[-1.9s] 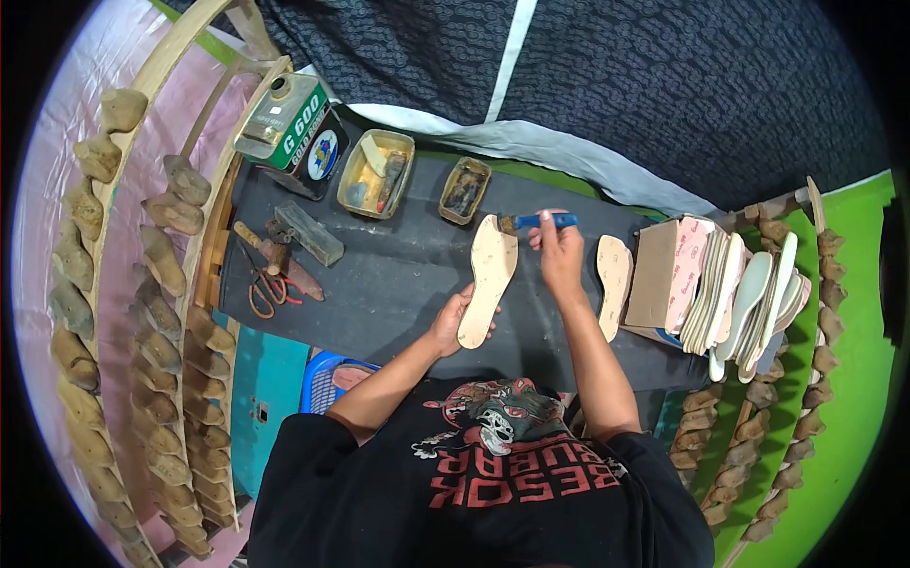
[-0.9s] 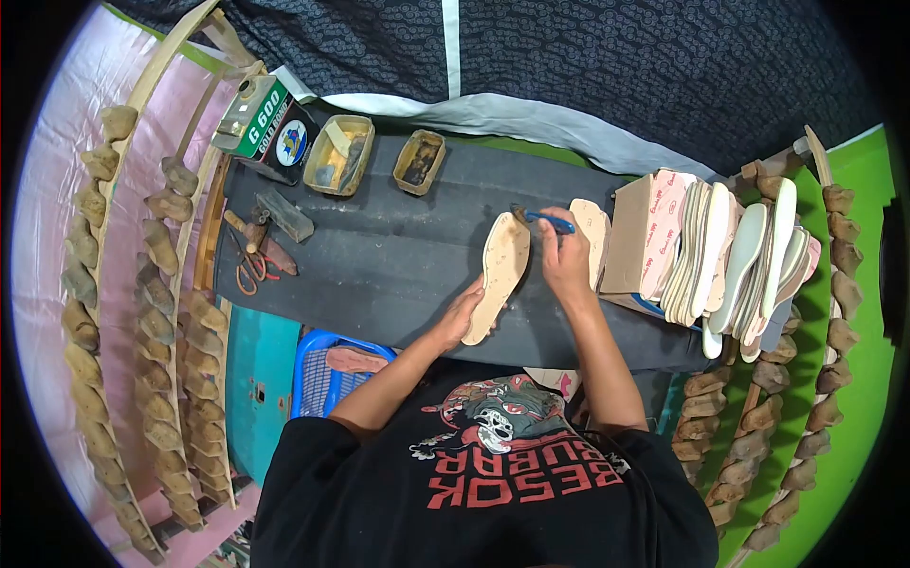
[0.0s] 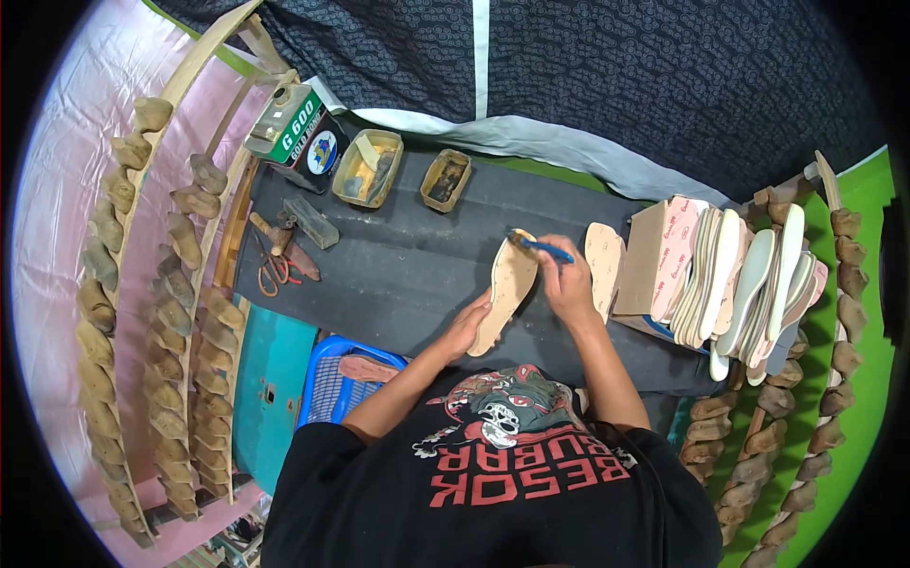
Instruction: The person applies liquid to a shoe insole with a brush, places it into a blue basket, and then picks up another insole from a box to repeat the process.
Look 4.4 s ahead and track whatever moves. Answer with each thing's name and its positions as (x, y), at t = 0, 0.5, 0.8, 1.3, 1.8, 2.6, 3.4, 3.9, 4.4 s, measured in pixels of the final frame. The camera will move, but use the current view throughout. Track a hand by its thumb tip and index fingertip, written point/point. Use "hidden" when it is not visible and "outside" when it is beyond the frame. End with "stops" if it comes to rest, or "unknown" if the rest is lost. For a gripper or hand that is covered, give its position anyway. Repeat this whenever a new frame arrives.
tan shoe insole: (506, 290) (501, 281) (503, 284) (500, 280) (497, 277) (496, 275) (482, 279) (437, 276) (419, 269)
blue-handled brush: (542, 247) (531, 259) (545, 249) (540, 250) (518, 267) (525, 282) (531, 221) (459, 173) (451, 174)
left hand: (490, 303)/(498, 283) (484, 294)/(493, 276) (485, 297)/(495, 278) (483, 294)/(494, 276) (480, 291)/(492, 273) (481, 288)/(495, 272) (464, 291)/(479, 274) (422, 289)/(437, 274) (402, 281)/(420, 270)
right hand: (542, 250)/(542, 242) (532, 263)/(533, 253) (541, 260)/(548, 245) (533, 261)/(539, 246) (516, 279)/(521, 260) (527, 284)/(531, 274) (528, 224)/(533, 215) (458, 176)/(465, 170) (448, 175)/(455, 174)

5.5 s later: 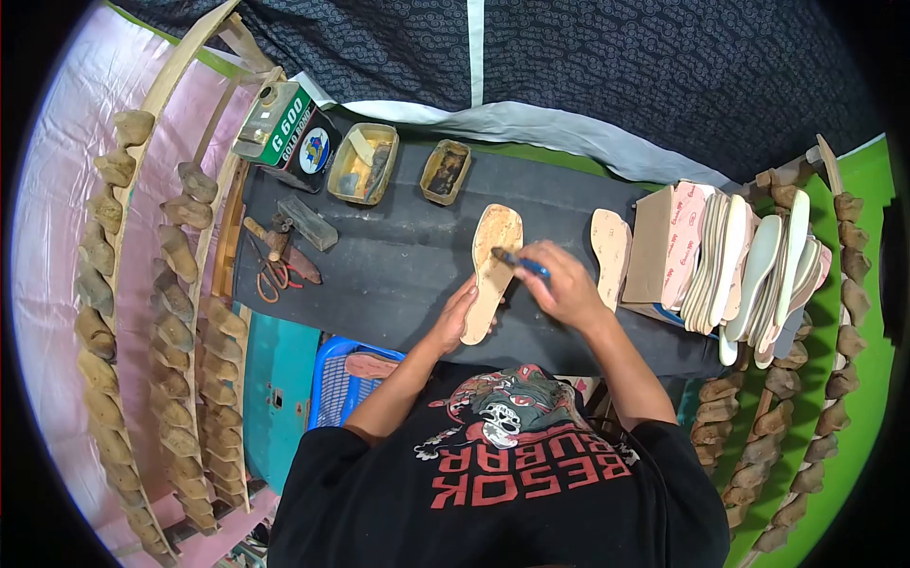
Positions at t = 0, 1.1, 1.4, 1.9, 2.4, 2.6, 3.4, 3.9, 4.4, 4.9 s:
tan shoe insole: (492, 271) (512, 266) (520, 279) (516, 279) (507, 267) (506, 265) (516, 273) stops
blue-handled brush: (520, 263) (561, 273) (588, 239) (577, 242) (549, 272) (534, 287) (551, 269) (544, 274) (549, 270) (539, 284)
left hand: (476, 285)/(489, 269) (495, 278)/(510, 265) (500, 291)/(516, 278) (498, 293)/(513, 278) (489, 280)/(506, 265) (489, 279)/(506, 263) (494, 290)/(513, 268) stops
right hand: (521, 274)/(524, 258) (560, 283)/(565, 268) (585, 248)/(592, 233) (576, 252)/(580, 238) (549, 281)/(553, 267) (535, 296)/(536, 280) (550, 279)/(554, 263) (541, 284)/(548, 267) (546, 277)/(554, 262) (537, 294)/(544, 278)

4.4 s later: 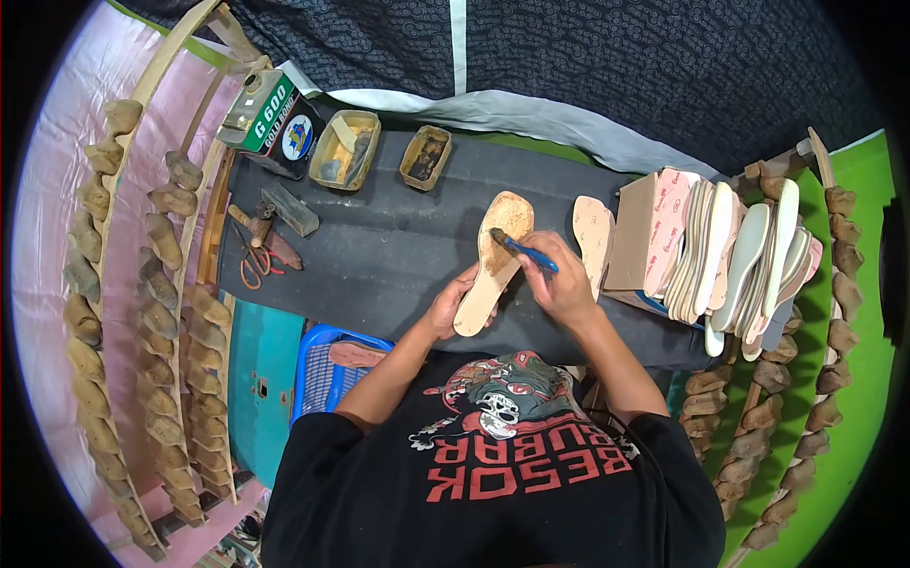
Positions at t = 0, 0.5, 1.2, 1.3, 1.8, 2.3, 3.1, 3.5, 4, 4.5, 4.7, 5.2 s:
blue-handled brush: (523, 251) (513, 266) (515, 272) (514, 279) (537, 266) (541, 255) (532, 268) (552, 248) (553, 245) (552, 245) (544, 255) (514, 272)
left hand: (473, 278)/(494, 256) (470, 273)/(492, 253) (472, 273)/(491, 249) (467, 270)/(488, 243) (465, 276)/(487, 249) (464, 274)/(486, 251) (468, 270)/(478, 248) (473, 274)/(481, 251) (470, 271)/(479, 247) (470, 274)/(479, 250) (469, 272)/(477, 249) (464, 266)/(477, 243)
right hand: (521, 259)/(528, 243) (511, 276)/(518, 259) (514, 279)/(519, 263) (512, 287)/(519, 270) (534, 274)/(542, 259) (536, 260)/(546, 248) (526, 268)/(535, 257) (544, 247)/(554, 237) (545, 245)/(555, 236) (544, 242)/(554, 233) (535, 254)/(546, 244) (506, 276)/(516, 263)

